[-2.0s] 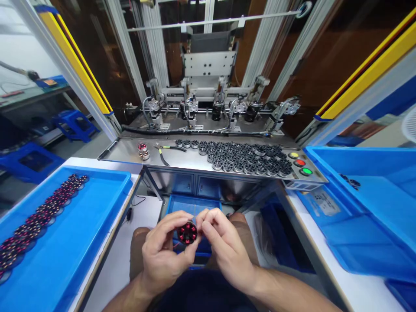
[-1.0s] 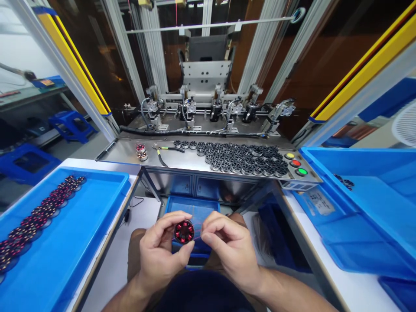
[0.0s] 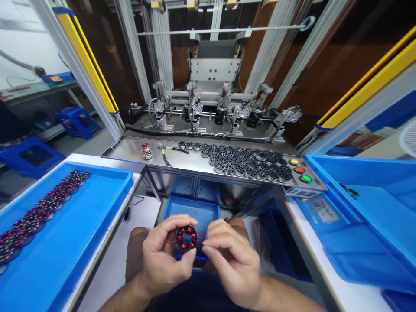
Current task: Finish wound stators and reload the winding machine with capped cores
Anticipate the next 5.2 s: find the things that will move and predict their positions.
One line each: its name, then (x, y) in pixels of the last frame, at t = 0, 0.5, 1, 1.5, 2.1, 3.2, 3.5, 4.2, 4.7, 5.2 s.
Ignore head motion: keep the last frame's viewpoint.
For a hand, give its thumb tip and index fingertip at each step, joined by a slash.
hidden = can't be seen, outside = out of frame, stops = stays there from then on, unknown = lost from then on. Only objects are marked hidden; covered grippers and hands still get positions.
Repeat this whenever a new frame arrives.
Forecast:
red-wound stator: (187, 237) (194, 246) (197, 240) (196, 233) (195, 226) (200, 232) (197, 231) (200, 241) (206, 239) (203, 234)
left hand: (191, 243)/(190, 223) (201, 261)/(199, 229) (207, 252)/(198, 223) (206, 258)/(200, 218) (188, 232)/(192, 219) (204, 248)/(189, 221) (201, 244)/(189, 217) (199, 262)/(190, 222) (203, 245)/(211, 238) (204, 244)/(207, 227)
right hand: (205, 242)/(202, 248) (207, 275)/(198, 244) (211, 248)/(207, 249) (212, 230)/(207, 237) (211, 217)/(208, 229) (207, 218)/(207, 235) (203, 219)/(205, 234) (211, 228)/(211, 241) (221, 248)/(217, 241) (215, 242)/(212, 232)

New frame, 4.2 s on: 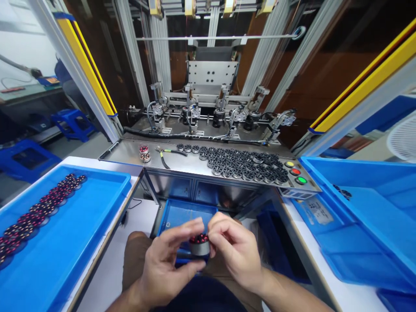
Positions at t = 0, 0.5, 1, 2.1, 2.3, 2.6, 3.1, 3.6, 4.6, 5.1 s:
red-wound stator: (200, 244) (206, 242) (203, 237) (192, 237) (193, 240) (191, 229) (197, 225) (195, 216) (205, 231) (197, 229)
left hand: (199, 266)/(190, 226) (203, 248)/(211, 241) (204, 247)/(207, 230) (173, 226)/(191, 221) (189, 219)/(212, 253) (181, 241)/(182, 209) (203, 243)/(197, 212) (196, 229)/(191, 212) (208, 244)/(203, 215) (196, 229)/(205, 214)
right hand: (211, 231)/(211, 244) (221, 251)/(217, 244) (215, 245)/(212, 235) (207, 226)/(205, 239) (210, 229)/(207, 240) (212, 214)/(211, 230) (217, 214)/(216, 228) (211, 212)/(213, 227) (213, 238)/(212, 222) (207, 230)/(205, 239)

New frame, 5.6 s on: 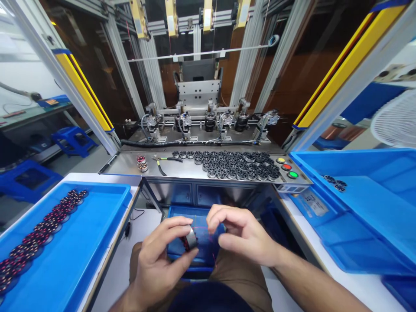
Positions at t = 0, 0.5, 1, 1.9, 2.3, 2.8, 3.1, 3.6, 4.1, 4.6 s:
red-wound stator: (189, 238) (186, 234) (176, 236) (139, 238) (153, 233) (179, 232) (178, 235) (180, 238) (182, 243) (181, 244)
green and black cutting pliers: (162, 162) (162, 162) (162, 162) (162, 162) (193, 232) (207, 259) (202, 259) (205, 258) (205, 259) (209, 257)
left hand: (190, 246)/(191, 230) (191, 244)/(185, 225) (178, 243)/(173, 228) (143, 245)/(135, 234) (156, 239)/(151, 229) (179, 239)/(176, 226) (179, 241)/(177, 229) (181, 246)/(179, 233) (182, 251)/(182, 238) (182, 254)/(177, 233)
right hand: (212, 240)/(210, 238) (202, 228)/(205, 239) (182, 228)/(194, 236) (159, 167)/(162, 162) (194, 228)/(186, 217) (215, 276)/(195, 240) (210, 274)/(189, 240) (214, 272)/(193, 234) (213, 272)/(192, 235) (217, 269)/(195, 234)

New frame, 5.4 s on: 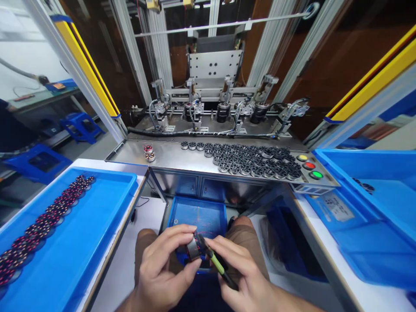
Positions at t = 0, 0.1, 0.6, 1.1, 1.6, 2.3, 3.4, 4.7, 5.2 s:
red-wound stator: (194, 246) (194, 247) (188, 240) (188, 236) (187, 240) (188, 236) (165, 222) (59, 200) hidden
green and black cutting pliers: (215, 260) (215, 261) (221, 245) (224, 271) (217, 267) (217, 259) (201, 213) (167, 152) (167, 152)
left hand: (194, 258)/(192, 237) (193, 258)/(192, 238) (187, 247)/(185, 228) (177, 238)/(187, 233) (177, 243)/(178, 235) (180, 240)/(179, 227) (164, 227)/(157, 210) (73, 200)/(68, 196) (155, 153)/(146, 144)
right hand: (225, 275)/(200, 241) (225, 274)/(200, 241) (228, 269)/(207, 231) outside/(213, 254) (231, 311)/(206, 251) (222, 288)/(197, 254) (203, 224)/(193, 200) unknown

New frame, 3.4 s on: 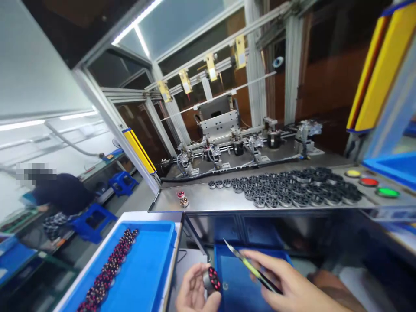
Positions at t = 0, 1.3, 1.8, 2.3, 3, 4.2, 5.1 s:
red-wound stator: (212, 279) (113, 258) hidden hidden hidden hidden hidden
red-wound stator: (181, 195) (181, 195) (180, 198) (165, 195) (246, 300) (254, 298) (253, 294)
green and black cutting pliers: (250, 266) (195, 195) stops
left hand: (213, 286)/(201, 264) (124, 258)/(119, 254) (187, 199)/(179, 192) (173, 195)/(164, 190) (256, 310)/(223, 264) outside/(235, 263) (259, 308)/(235, 262)

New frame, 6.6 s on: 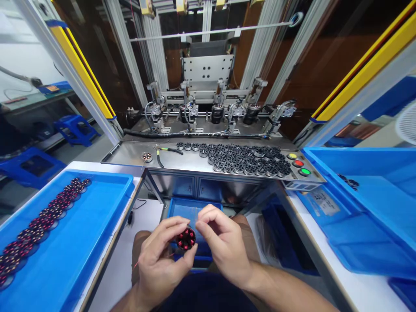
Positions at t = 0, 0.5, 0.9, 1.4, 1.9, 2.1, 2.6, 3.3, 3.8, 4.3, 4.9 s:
red-wound stator: (186, 238) (182, 236) (185, 241) (184, 243) (190, 248) (193, 249) (191, 240) (193, 228) (193, 233) (196, 229) (195, 239)
left hand: (190, 240)/(187, 225) (189, 241)/(183, 222) (190, 245)/(190, 227) (189, 248)/(191, 227) (199, 260)/(197, 232) (203, 268)/(202, 236) (203, 247)/(190, 225) (184, 238)/(200, 223) (187, 250)/(179, 211) (193, 243)/(196, 225) (202, 251)/(184, 221)
right hand: (196, 221)/(199, 231) (199, 231)/(202, 240) (204, 238)/(203, 245) (204, 243)/(204, 252) (206, 276)/(195, 242) (206, 283)/(195, 264) (209, 241)/(203, 243) (209, 225)/(205, 236) (208, 222)/(207, 240) (212, 230)/(209, 241) (199, 225)/(202, 237)

